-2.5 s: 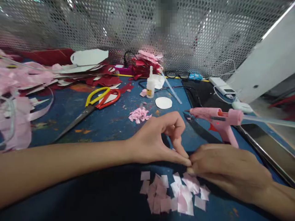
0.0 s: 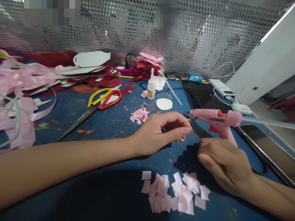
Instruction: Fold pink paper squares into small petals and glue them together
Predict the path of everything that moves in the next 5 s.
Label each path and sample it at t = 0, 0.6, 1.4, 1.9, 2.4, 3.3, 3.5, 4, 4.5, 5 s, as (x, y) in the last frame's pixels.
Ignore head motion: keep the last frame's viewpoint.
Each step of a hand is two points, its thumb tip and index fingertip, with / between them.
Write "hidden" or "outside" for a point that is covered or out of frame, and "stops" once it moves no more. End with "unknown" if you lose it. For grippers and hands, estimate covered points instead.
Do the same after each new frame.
left hand: (193, 132)/(190, 133) (193, 150)/(194, 150) (194, 159)/(193, 155) (192, 154)/(194, 151) (191, 153)/(194, 153) (192, 149)/(186, 156) (194, 158)/(176, 161) (186, 122)/(183, 127) (190, 128)/(188, 132) (191, 130)/(188, 134)
right hand: (198, 155)/(206, 170) (194, 148)/(206, 166) (192, 150)/(205, 168) (191, 149)/(205, 166) (191, 151)/(203, 167) (190, 161)/(199, 173) (195, 176)/(204, 184) (202, 167)/(200, 178) (184, 197)/(174, 180) (188, 159)/(191, 162)

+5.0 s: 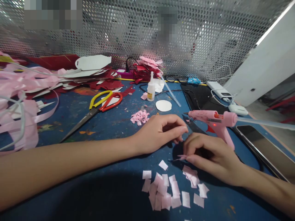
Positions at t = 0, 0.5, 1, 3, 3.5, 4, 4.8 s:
pink paper square: (182, 158) (187, 145) (184, 134) (179, 127) (181, 130) (183, 134) (186, 140)
left hand: (189, 130)/(187, 134) (189, 147)/(189, 138) (186, 136)/(183, 121) (181, 127)/(168, 111) (186, 132)/(171, 114) (186, 135)/(171, 119) (185, 138)/(174, 123)
right hand: (187, 159)/(190, 161) (190, 146)/(196, 144) (203, 172)/(201, 177) unknown

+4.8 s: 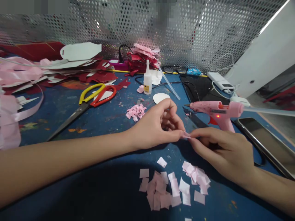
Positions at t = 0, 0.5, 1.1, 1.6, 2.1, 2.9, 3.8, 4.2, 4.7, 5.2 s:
pink paper square: (186, 136) (189, 134) (186, 139) hidden hidden (190, 138) hidden hidden hidden (172, 129)
left hand: (185, 134)/(173, 118) (184, 136)/(180, 125) (182, 138)/(185, 135) (182, 142)/(183, 143) (189, 154)/(186, 161) (191, 147)/(201, 139) (181, 110)/(185, 107) (181, 112)/(184, 109) (181, 113)/(185, 112) (180, 118)/(185, 116)
right hand: (192, 137)/(191, 139) (194, 137)/(193, 139) (189, 141)/(190, 143) (189, 145)/(197, 155) (190, 154)/(203, 169) (192, 137)/(204, 149) (188, 166)/(187, 171) (190, 164)/(184, 168) (199, 167)/(180, 166) (206, 186)/(215, 196)

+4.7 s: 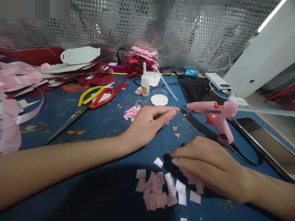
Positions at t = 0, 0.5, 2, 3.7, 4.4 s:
pink hot glue gun: (217, 114) (217, 114) (217, 114) (217, 114) (232, 125)
left hand: (177, 114)/(182, 112) (176, 119)/(182, 117) (179, 111)/(173, 139) (172, 120)/(165, 109) (172, 120)/(164, 106)
right hand: (193, 167)/(175, 166) (202, 186)/(211, 196) (184, 186)/(182, 190) (214, 139)/(233, 147) (220, 134)/(218, 133)

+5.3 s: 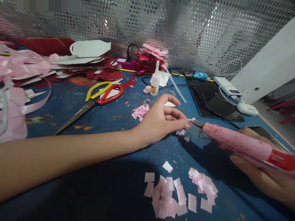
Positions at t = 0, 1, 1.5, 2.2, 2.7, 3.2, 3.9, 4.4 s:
pink hot glue gun: hidden (248, 144) (233, 120) (240, 120) stops
pink paper square: (188, 124) (187, 118) (187, 119) (188, 123) (192, 130) (191, 132) (192, 129) (192, 129)
left hand: (187, 124)/(177, 106) (185, 119)/(174, 103) (185, 120)/(175, 105) (190, 124)/(178, 107) (193, 131)/(183, 109) (194, 135)/(185, 112) (195, 131)/(183, 109) (194, 130)/(183, 109)

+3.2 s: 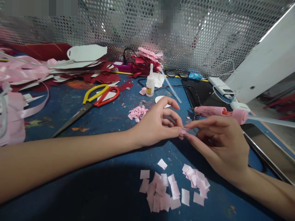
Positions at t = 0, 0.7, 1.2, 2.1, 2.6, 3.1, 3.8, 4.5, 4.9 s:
pink paper square: (183, 131) (184, 127) (184, 127) (186, 131) (187, 129) (188, 131) (188, 130) (188, 134) (186, 137)
left hand: (186, 133)/(177, 112) (187, 130)/(175, 109) (186, 128)/(176, 109) (189, 133)/(178, 113) (185, 134)/(180, 116) (184, 135)/(184, 119) (186, 133)/(185, 120) (184, 136)/(186, 125) (181, 138)/(187, 128)
right hand: (186, 136)/(191, 127) (192, 137)/(201, 128) (196, 132)/(200, 127) (191, 134)/(189, 133) (191, 133)/(192, 136) (190, 134)/(192, 136) (191, 134)/(193, 137) (190, 137)/(191, 140) (188, 139)/(189, 139)

